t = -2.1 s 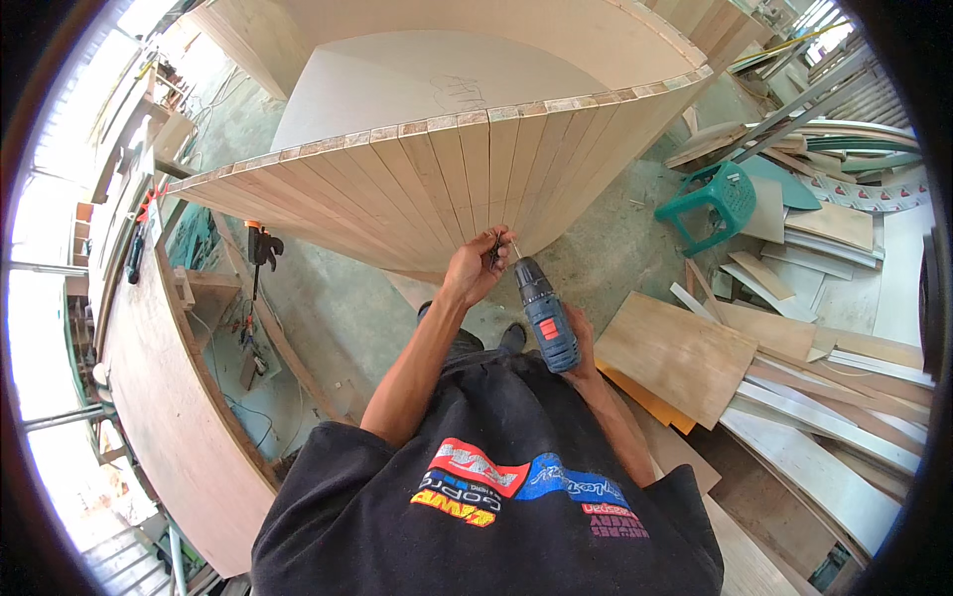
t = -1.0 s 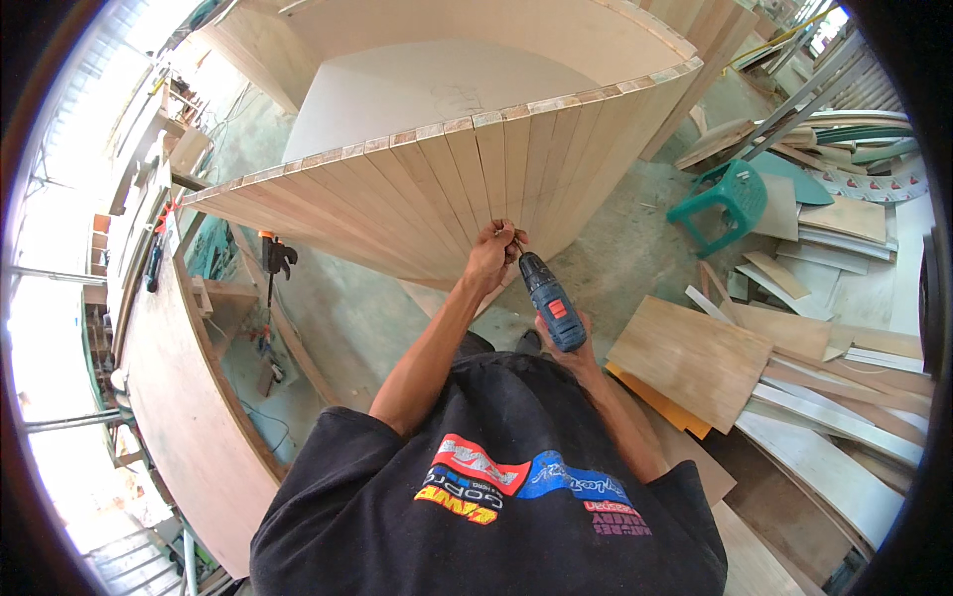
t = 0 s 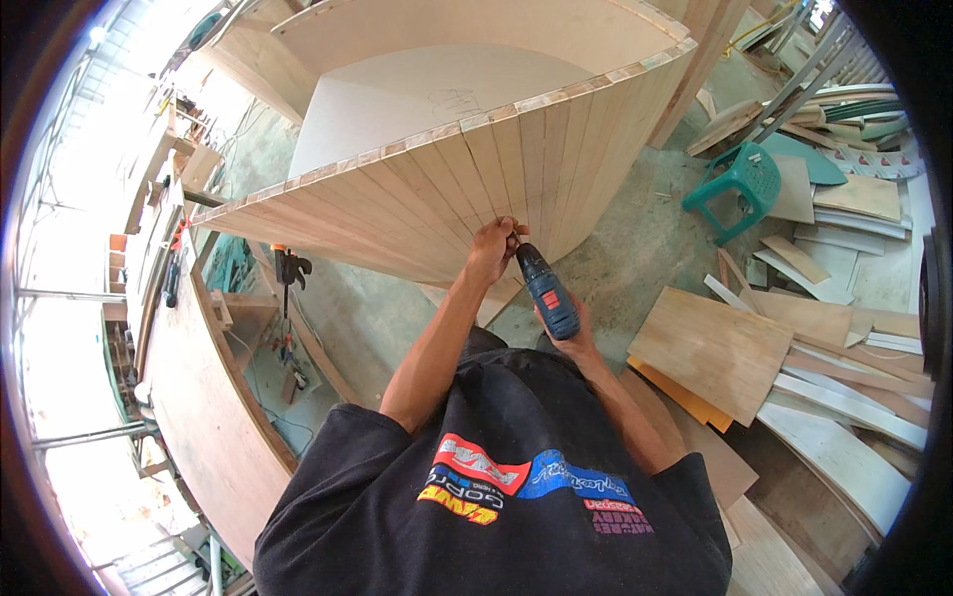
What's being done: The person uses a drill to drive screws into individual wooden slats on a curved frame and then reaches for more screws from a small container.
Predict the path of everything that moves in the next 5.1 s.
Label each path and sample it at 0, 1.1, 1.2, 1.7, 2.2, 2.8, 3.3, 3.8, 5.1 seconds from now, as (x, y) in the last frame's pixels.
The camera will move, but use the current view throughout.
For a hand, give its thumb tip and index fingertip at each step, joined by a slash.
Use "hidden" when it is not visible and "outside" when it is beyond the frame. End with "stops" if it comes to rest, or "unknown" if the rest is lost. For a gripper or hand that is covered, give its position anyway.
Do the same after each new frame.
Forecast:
right hand: (540, 312)/(544, 298) (534, 318)/(544, 280) (535, 316)/(545, 281) (534, 311)/(543, 281) (534, 311)/(543, 283) (535, 318)/(545, 279) (537, 318)/(548, 277) (537, 315)/(547, 280) (547, 311)/(557, 279)

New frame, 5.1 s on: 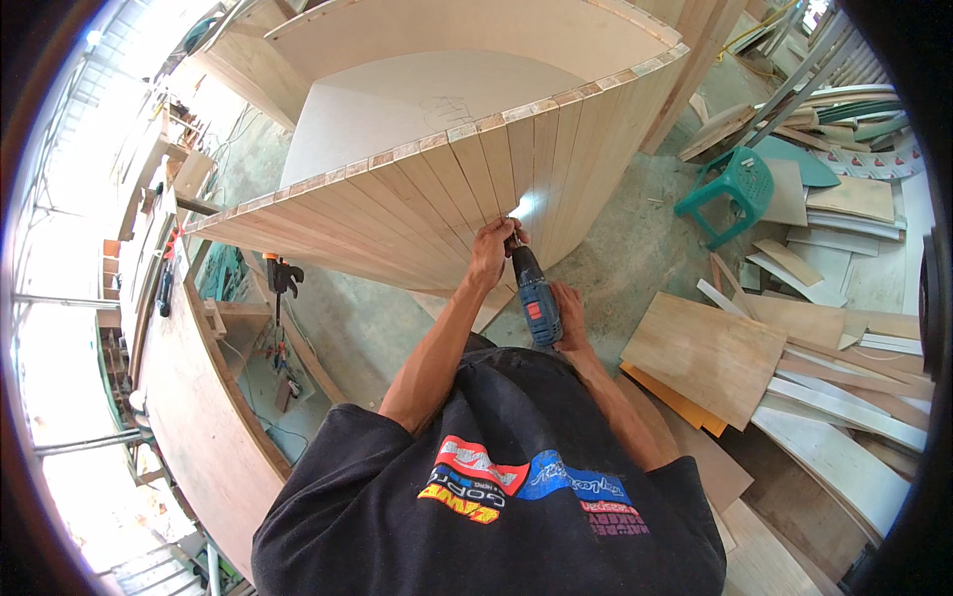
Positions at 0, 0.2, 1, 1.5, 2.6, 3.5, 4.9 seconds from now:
blue cordless drill: (536, 299) (535, 299) (535, 297) (536, 293) (530, 291) (575, 319) (612, 301)
left hand: (509, 220)/(520, 225) (508, 221)/(519, 225) (507, 218)/(518, 223) (494, 230)/(505, 237) (412, 102)/(413, 113) (503, 292)/(513, 304) (551, 236)/(559, 243)
right hand: (538, 318)/(548, 287) (537, 321)/(547, 284) (537, 317)/(548, 281) (538, 311)/(544, 280) (535, 301)/(540, 279) (565, 338)/(575, 324) (597, 319)/(601, 316)

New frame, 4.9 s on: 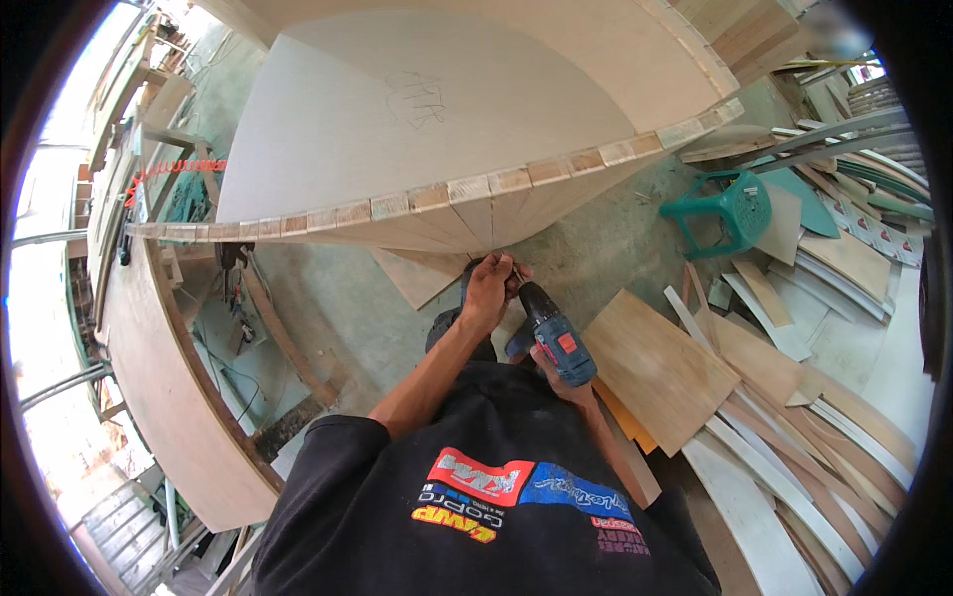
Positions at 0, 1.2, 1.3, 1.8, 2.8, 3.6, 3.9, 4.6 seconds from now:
blue cordless drill: (557, 335) (523, 320) (521, 321) (518, 319) (513, 322) (510, 319) (508, 318) (526, 311)
left hand: (507, 254)/(514, 263) (501, 232)/(511, 237) (499, 232)/(509, 237) (496, 230)/(506, 236) (495, 235)/(504, 238) (496, 232)/(505, 238) (495, 231)/(505, 238) (468, 253)/(477, 262)
right hand: (536, 351)/(542, 347) (516, 342)/(529, 302) (518, 343)/(530, 302) (519, 339)/(529, 302) (517, 336)/(525, 301) (521, 329)/(526, 303) (520, 326)/(526, 302) (510, 328)/(518, 304)

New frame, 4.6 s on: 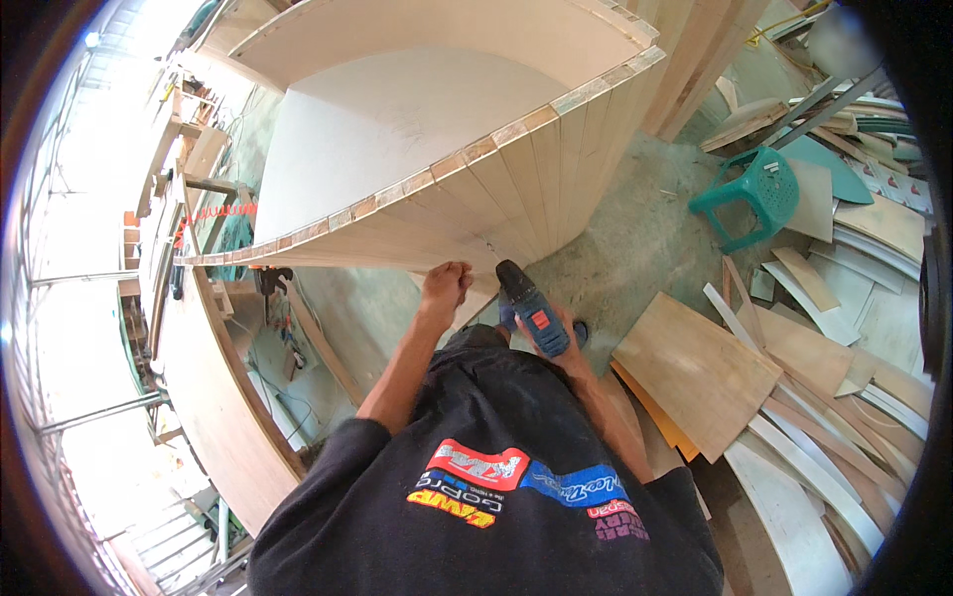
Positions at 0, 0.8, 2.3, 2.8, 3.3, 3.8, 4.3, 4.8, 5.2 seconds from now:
blue cordless drill: (535, 311) (527, 313) (560, 323) (595, 335) (604, 326) (614, 314) (604, 302) (591, 302) (574, 296)
left hand: (464, 259)/(475, 266) (350, 156)/(353, 179) (271, 211)/(306, 208) (506, 305)/(514, 307) (524, 301)/(531, 307) (531, 257)/(540, 263) (537, 232)/(553, 241) (532, 227)/(545, 235) (527, 219)/(539, 225)
right hand: (519, 328)/(526, 305) (522, 316)/(519, 309) (561, 350)/(569, 311) (580, 358)/(587, 345) (600, 351)/(609, 335) (593, 336)/(599, 329) (595, 322)/(602, 314) (589, 307)/(586, 294) (582, 314)/(582, 278)

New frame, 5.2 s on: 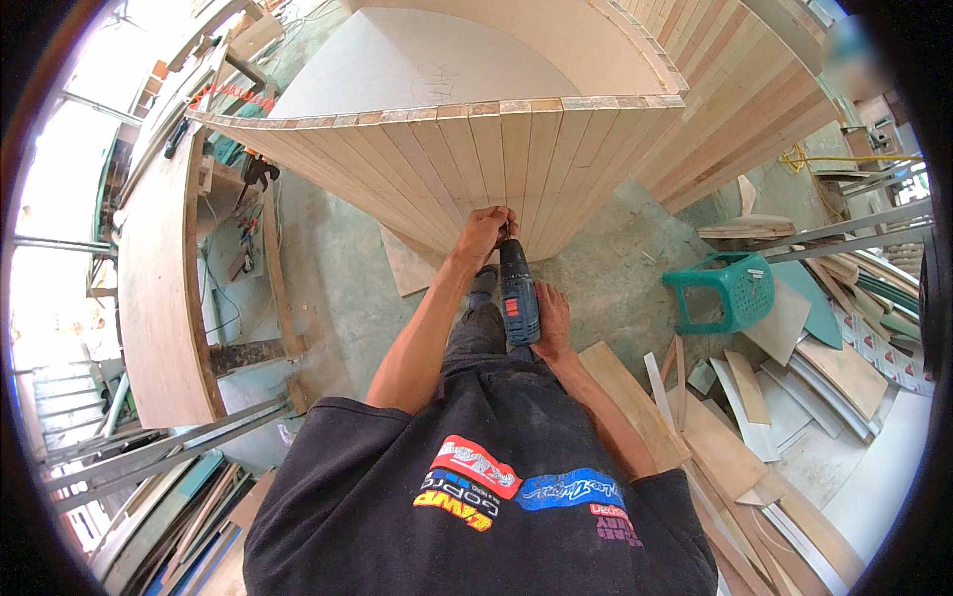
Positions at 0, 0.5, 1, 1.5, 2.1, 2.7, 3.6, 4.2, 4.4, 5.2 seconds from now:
blue cordless drill: (518, 295) (514, 293) (513, 295) (509, 294) (508, 297) (511, 297) (508, 298) (506, 297) (505, 298) (494, 292)
right hand: (519, 315)/(533, 282) (519, 311)/(530, 278) (516, 313)/(530, 278) (511, 323)/(523, 282) (505, 331)/(522, 283) (503, 327)/(524, 284) (503, 323)/(523, 280) (504, 316)/(520, 283) (505, 318)/(521, 287) (494, 323)/(511, 279)

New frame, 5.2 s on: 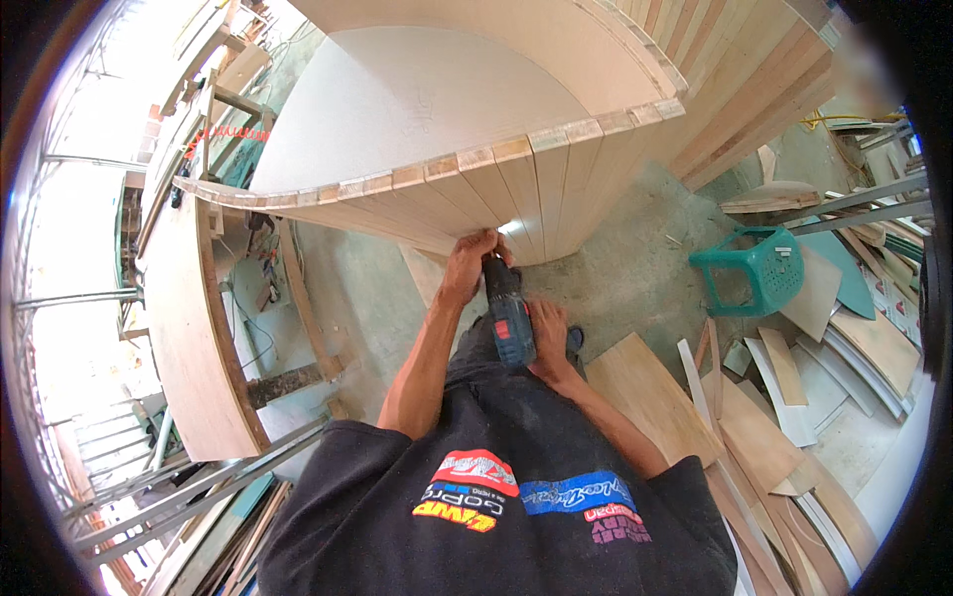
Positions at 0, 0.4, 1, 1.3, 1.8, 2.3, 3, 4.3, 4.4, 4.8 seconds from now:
right hand: (513, 344)/(525, 300) (516, 353)/(532, 302) (513, 355)/(531, 307) (504, 341)/(519, 313) (495, 322)/(500, 318) (492, 315)/(497, 315) (487, 328)/(492, 326) (474, 319)/(481, 317) stops

